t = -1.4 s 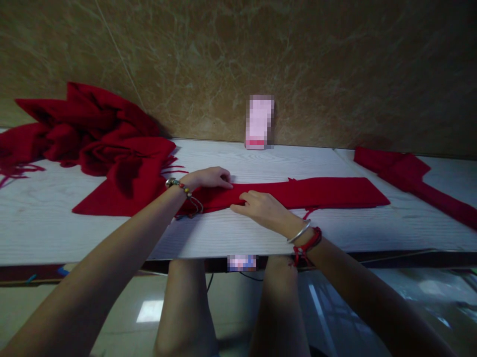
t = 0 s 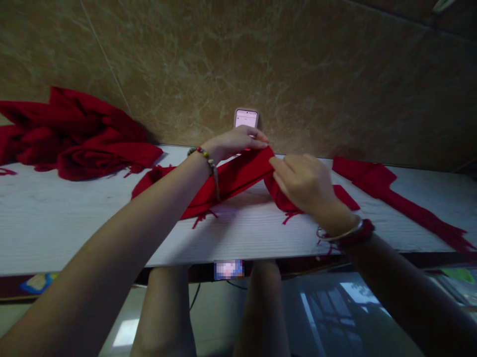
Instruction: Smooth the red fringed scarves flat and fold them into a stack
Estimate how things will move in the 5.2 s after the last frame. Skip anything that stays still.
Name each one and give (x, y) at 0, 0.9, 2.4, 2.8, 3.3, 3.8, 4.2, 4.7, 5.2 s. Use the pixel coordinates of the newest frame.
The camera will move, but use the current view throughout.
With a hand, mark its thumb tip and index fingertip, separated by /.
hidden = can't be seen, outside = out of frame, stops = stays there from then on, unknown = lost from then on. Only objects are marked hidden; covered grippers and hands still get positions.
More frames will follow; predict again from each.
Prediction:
red fringed scarf: (250, 172) (296, 196) (209, 184) (214, 181) (206, 186) stops
left hand: (264, 149)/(268, 147) (305, 205)/(314, 186) (199, 197)/(207, 189) (191, 188)/(210, 177) (206, 193)/(211, 172) (211, 199)/(222, 185) (192, 191)/(213, 179) (188, 195)/(210, 187) (215, 197)/(222, 181)
right hand: (275, 164)/(272, 169) (358, 195)/(350, 183) (265, 188)/(255, 181) (281, 177)/(271, 168) (271, 185)/(262, 176) (275, 192)/(265, 182) (275, 187)/(264, 179) (274, 195)/(262, 189) (255, 189)/(249, 186)

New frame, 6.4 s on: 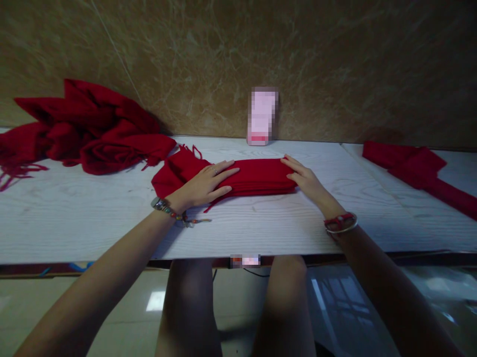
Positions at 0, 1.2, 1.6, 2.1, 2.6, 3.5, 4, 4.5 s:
left hand: (232, 188)/(238, 170) (232, 186)/(238, 170) (231, 184)/(237, 171) (225, 184)/(236, 176) (218, 182)/(233, 175) (234, 196)/(244, 176) (234, 207)/(249, 189) (236, 181)/(241, 159)
right hand: (286, 176)/(275, 160) (275, 185)/(267, 176) (281, 180)/(269, 176) (278, 181)/(266, 177) (280, 179)/(268, 176) (284, 183)/(270, 184) (290, 184)/(278, 190) (292, 170)/(283, 171)

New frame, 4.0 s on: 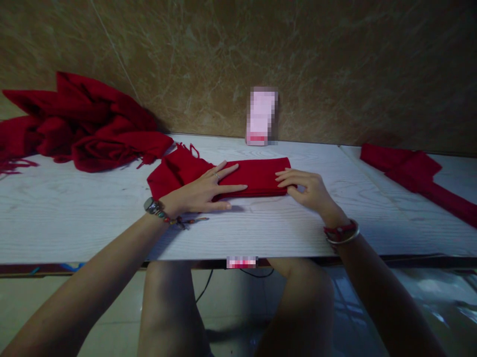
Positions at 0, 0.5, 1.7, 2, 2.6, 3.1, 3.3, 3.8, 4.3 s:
left hand: (231, 207)/(246, 189) (234, 181)/(239, 159) (238, 187)/(235, 166) (238, 188)/(236, 167) (238, 192)/(242, 170) (236, 191)/(244, 172) (233, 192)/(244, 179) (231, 211)/(244, 194) (232, 211)/(246, 193)
right hand: (288, 185)/(276, 191) (290, 171)/(281, 171) (284, 160)/(276, 141) (266, 175)/(258, 164) (266, 188)/(254, 179) (271, 186)/(259, 189) (270, 189)/(262, 194) (267, 182)/(265, 164) (265, 174)/(257, 154)

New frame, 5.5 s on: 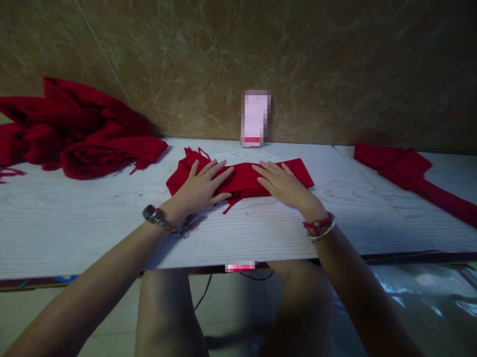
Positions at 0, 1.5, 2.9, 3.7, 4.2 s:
red fringed scarf: (240, 179) (267, 177) (262, 177) (242, 180) (240, 181)
left hand: (231, 191)/(233, 169) (229, 189)/(221, 156) (206, 177)/(216, 172) (176, 159)/(158, 116) unknown
right hand: (258, 179)/(250, 167) (248, 190)/(243, 181) (251, 188)/(245, 182) stops

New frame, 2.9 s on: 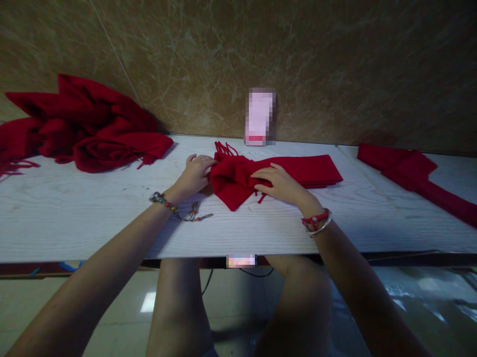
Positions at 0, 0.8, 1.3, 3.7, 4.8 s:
red fringed scarf: (265, 175) (245, 176) (243, 178) (224, 179) (230, 175)
left hand: (210, 174)/(219, 169) (183, 154)/(166, 113) unknown

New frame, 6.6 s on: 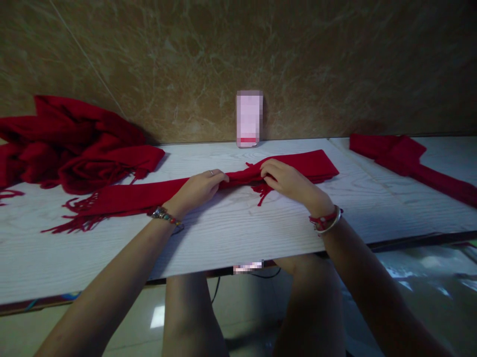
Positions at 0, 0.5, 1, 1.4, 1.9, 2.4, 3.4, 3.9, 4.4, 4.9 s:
left hand: (219, 182)/(227, 184) (223, 186)/(222, 190) (222, 191)/(218, 192) (222, 191)/(218, 191) (223, 190)/(218, 189) (224, 188)/(224, 187) (225, 201)/(232, 186) (223, 194)/(227, 181) (225, 202)/(220, 178) (219, 192)/(218, 177)
right hand: (265, 176)/(259, 180) (266, 173)/(259, 171) (268, 175)/(259, 179) (263, 178)/(254, 177) (250, 181)/(245, 186) (255, 179)/(247, 179) (256, 190)/(247, 190) (243, 194)/(238, 190) (236, 213)/(226, 197) (237, 196)/(231, 177)

